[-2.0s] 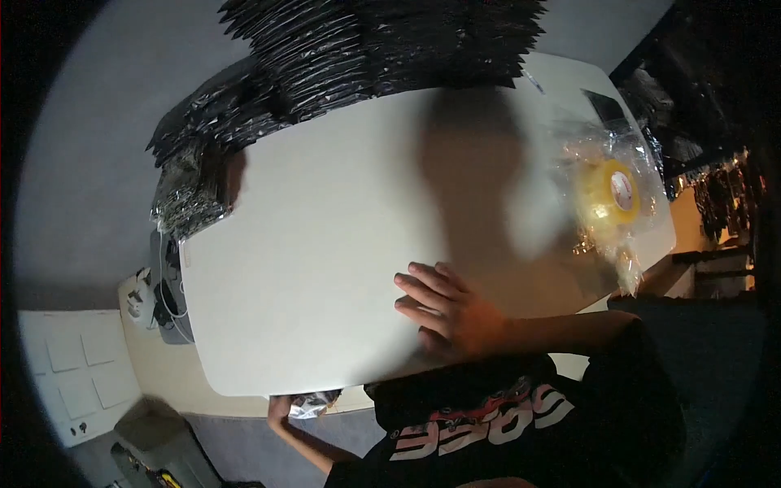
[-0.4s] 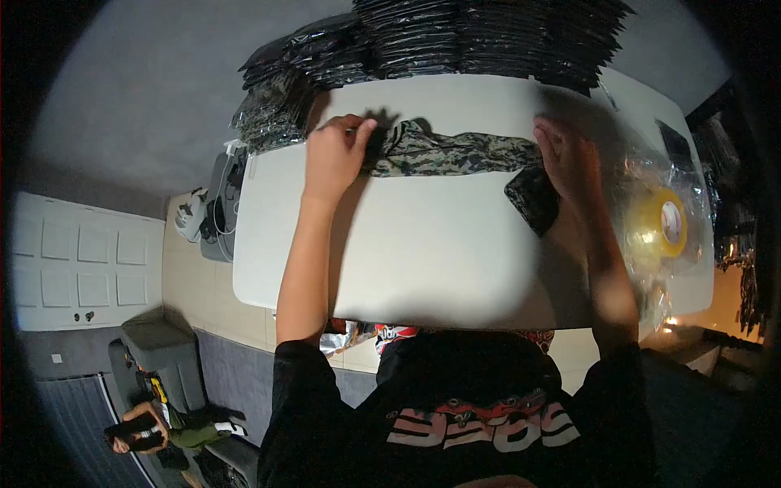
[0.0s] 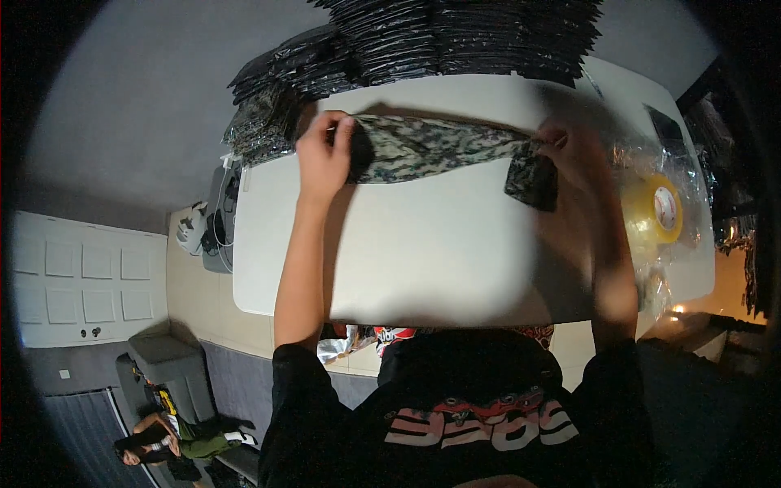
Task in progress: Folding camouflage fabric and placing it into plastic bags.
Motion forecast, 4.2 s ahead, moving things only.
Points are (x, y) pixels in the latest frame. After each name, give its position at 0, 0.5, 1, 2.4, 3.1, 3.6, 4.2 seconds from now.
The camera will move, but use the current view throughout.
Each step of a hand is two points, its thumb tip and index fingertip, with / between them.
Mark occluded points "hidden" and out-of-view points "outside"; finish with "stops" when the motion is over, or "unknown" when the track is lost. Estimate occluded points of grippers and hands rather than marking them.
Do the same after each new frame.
camouflage fabric: (445, 146) (433, 162) (438, 155) (438, 167) (424, 146) (423, 132) (424, 133)
left hand: (348, 120)/(346, 122) (304, 114)/(310, 132) (276, 115)/(279, 117) (298, 161)/(287, 167) (250, 133)/(241, 125) (254, 136)/(250, 130) (247, 136)/(246, 129)
right hand: (538, 147)/(545, 136) (568, 137)/(553, 128) (565, 109)/(562, 104) (563, 158)/(575, 158) (569, 117)/(568, 96) (565, 115)/(567, 97) (562, 117)/(564, 107)

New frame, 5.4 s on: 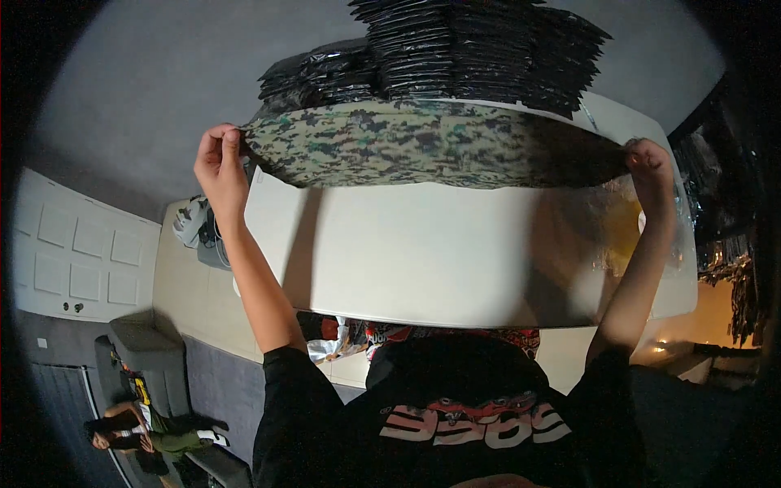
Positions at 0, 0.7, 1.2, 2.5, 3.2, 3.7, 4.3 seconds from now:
camouflage fabric: (427, 144) (437, 216) (436, 213) (431, 222) (430, 218) (430, 198) (435, 187)
left hand: (231, 131)/(237, 132) (327, 163)/(315, 162) (422, 206)/(406, 165) (323, 280)/(318, 267) (300, 273)/(299, 267) (291, 193)/(293, 195) (319, 165)/(318, 161)
right hand: (622, 156)/(625, 157) (547, 169)/(552, 163) (470, 211)/(482, 171) (548, 296)/(553, 277) (563, 288)/(560, 277) (572, 206)/(570, 199) (552, 169)/(549, 166)

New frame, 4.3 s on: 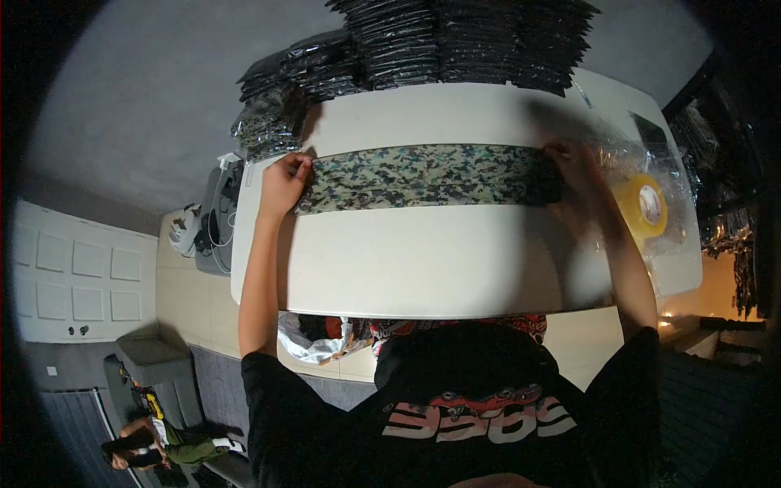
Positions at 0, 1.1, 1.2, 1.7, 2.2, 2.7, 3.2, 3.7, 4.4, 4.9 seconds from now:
camouflage fabric: (430, 176) (427, 178) (427, 178) (427, 178) (427, 178) (427, 178) (427, 178) (413, 196) (421, 192) (457, 200)
left hand: (308, 163)/(307, 160) (425, 178)/(411, 144) (412, 188)/(391, 145) (376, 190)/(351, 145) (409, 191)/(395, 148) unknown
right hand: (548, 149)/(545, 147) (434, 184)/(436, 150) (449, 195)/(461, 149) (479, 190)/(496, 143) (468, 195)/(478, 148) (497, 215)/(514, 155) (517, 204)/(526, 160) (519, 209)/(522, 162) (531, 195)/(530, 156) (480, 159)/(468, 175)

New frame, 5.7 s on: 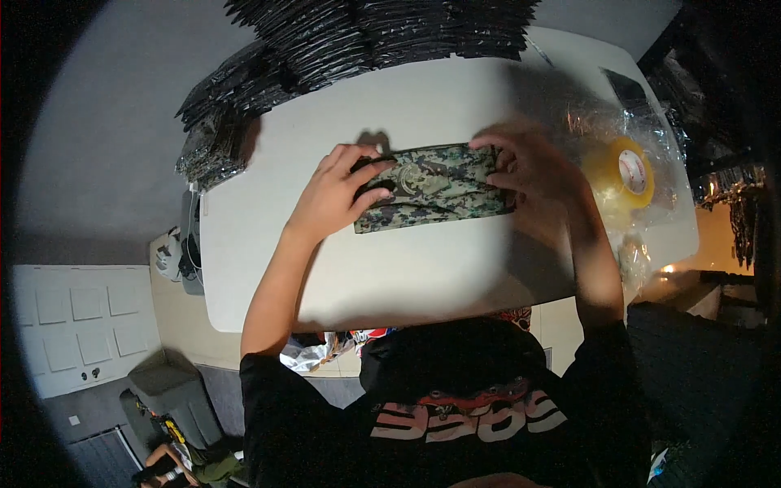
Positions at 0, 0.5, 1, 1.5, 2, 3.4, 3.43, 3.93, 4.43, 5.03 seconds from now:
left hand: (384, 192)/(386, 165) (378, 237)/(362, 215) (394, 208)/(388, 174) (409, 207)/(395, 158) (409, 211)/(389, 157) (406, 204)/(386, 151) (401, 200)/(384, 152) (386, 215)/(370, 150) (364, 187)/(338, 202) (362, 190)/(344, 193)
right hand: (496, 180)/(478, 143) (502, 182)/(495, 162) (508, 184)/(495, 162) (427, 206)/(424, 161) (450, 211)/(467, 140) (450, 217)/(460, 142) (450, 215)/(460, 140) (465, 216)/(464, 141) (461, 216)/(463, 141) (498, 173)/(492, 126)

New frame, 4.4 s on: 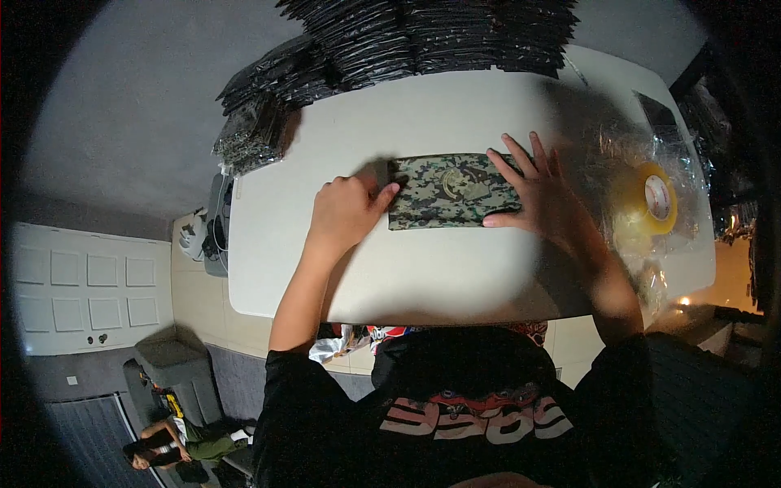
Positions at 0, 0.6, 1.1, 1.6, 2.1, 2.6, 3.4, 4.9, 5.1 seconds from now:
camouflage fabric: (459, 190) (463, 191) (466, 190) (469, 190) (495, 197) (499, 197) (476, 185) (481, 186) (484, 185)
left hand: (397, 188)/(370, 200) (395, 191)/(376, 192) (394, 192)/(385, 194) (398, 170)/(394, 174) (503, 167)/(487, 165) (520, 170)/(512, 161) (467, 186)/(469, 152) (461, 238)/(461, 222) (460, 236)/(465, 217)
right hand: (488, 226)/(496, 153) (528, 188)/(526, 141) (544, 180)/(540, 173) (530, 200)/(526, 182) (524, 202)/(520, 182) (521, 201)/(527, 197) (509, 211)/(521, 211) (497, 238)/(500, 215) (508, 233)/(510, 218)

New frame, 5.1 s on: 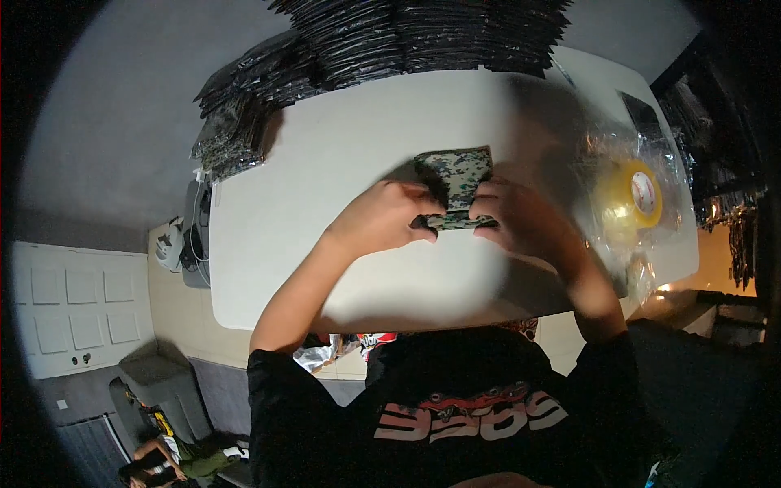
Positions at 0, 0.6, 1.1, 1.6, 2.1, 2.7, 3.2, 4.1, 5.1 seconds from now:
camouflage fabric: (456, 187) (450, 191) (443, 215) (442, 215) (428, 220) (439, 221) (441, 222) (428, 225) (432, 225)
left hand: (434, 239)/(438, 220) (420, 204)/(424, 196) (401, 190)/(408, 182) (416, 188)/(411, 179) (395, 205)/(370, 210) (425, 194)/(421, 179) (422, 186)/(405, 184) (419, 185)/(411, 181) (409, 184)/(405, 179)
right hand: (482, 234)/(484, 218) (477, 225)/(475, 200) (473, 184)/(475, 172) (469, 198)/(492, 203) (469, 218)/(485, 209) (469, 195)/(475, 187) (472, 191)/(478, 187) (432, 223)/(426, 181) (433, 249)/(446, 183)

